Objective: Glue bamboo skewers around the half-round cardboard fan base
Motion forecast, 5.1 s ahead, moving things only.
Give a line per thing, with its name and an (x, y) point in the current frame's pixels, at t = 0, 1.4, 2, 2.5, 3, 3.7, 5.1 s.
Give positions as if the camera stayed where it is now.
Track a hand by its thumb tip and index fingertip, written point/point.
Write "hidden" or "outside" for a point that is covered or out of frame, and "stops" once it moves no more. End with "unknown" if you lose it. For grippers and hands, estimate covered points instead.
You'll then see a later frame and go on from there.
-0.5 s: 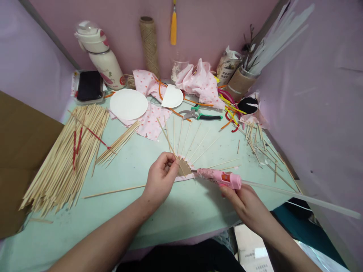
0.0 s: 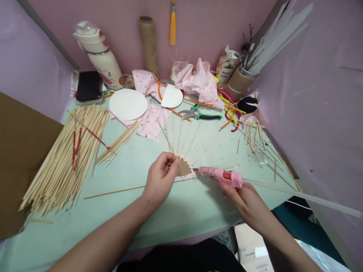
pink hot glue gun: (223, 176) (263, 159) (283, 158) stops
thin bamboo skewer: (171, 147) (170, 147) (208, 169) (211, 162) (207, 161) stops
left hand: (178, 161)/(176, 164) (178, 159)/(175, 165) (189, 168)/(189, 171) (188, 171)/(192, 171) (176, 173)/(190, 174) stops
right hand: (221, 182)/(223, 197) (258, 167)/(257, 156) (242, 173)/(234, 162) (219, 160)/(210, 162) (213, 157)/(207, 160) (211, 156)/(206, 161) (207, 158)/(208, 162)

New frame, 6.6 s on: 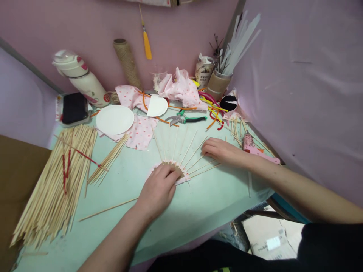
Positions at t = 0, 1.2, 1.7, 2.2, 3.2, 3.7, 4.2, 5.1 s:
left hand: (170, 181)/(183, 176) (171, 181)/(184, 178) (170, 181)/(183, 178) (170, 182)/(184, 179) (167, 173)/(172, 178) (175, 178)/(167, 192) (164, 175)/(178, 172) (184, 189)/(179, 190)
right hand: (204, 153)/(203, 156) (204, 154)/(204, 157) (223, 142)/(218, 142) (226, 143)/(222, 143) (213, 163)/(210, 162) (197, 188)/(190, 187) (192, 194)/(185, 195) (188, 196)/(186, 198)

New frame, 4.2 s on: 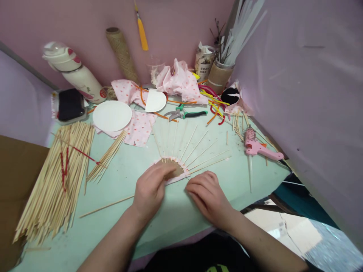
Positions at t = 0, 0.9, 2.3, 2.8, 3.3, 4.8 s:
left hand: (162, 171)/(176, 169) (183, 185)/(178, 187) (178, 175)/(182, 173) (177, 179)/(190, 172) (176, 182)/(185, 173) (180, 186)/(181, 184)
right hand: (192, 190)/(185, 191) (188, 192)/(186, 195) (187, 193)/(185, 194) (186, 193)/(185, 194) (205, 163)/(199, 161) (195, 156)/(193, 160)

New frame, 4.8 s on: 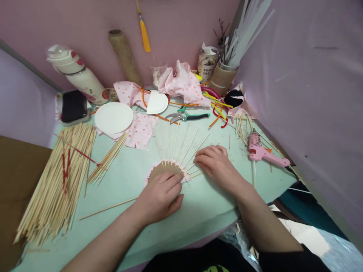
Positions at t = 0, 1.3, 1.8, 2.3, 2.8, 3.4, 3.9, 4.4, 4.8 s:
left hand: (180, 192)/(182, 189) (187, 203)/(181, 189) (187, 204)/(181, 191) (186, 202)/(181, 191) stops
right hand: (196, 161)/(194, 164) (189, 167)/(193, 168) stops

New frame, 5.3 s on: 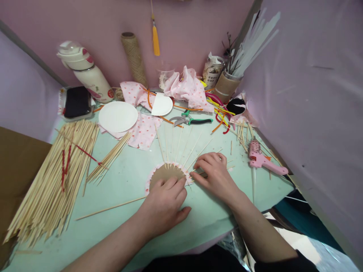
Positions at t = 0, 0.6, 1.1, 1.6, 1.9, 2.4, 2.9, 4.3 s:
left hand: (186, 204)/(182, 195) (186, 201)/(183, 195) (185, 199)/(182, 194) (169, 209)/(188, 206) (180, 193)/(190, 187) (183, 191)/(186, 179) stops

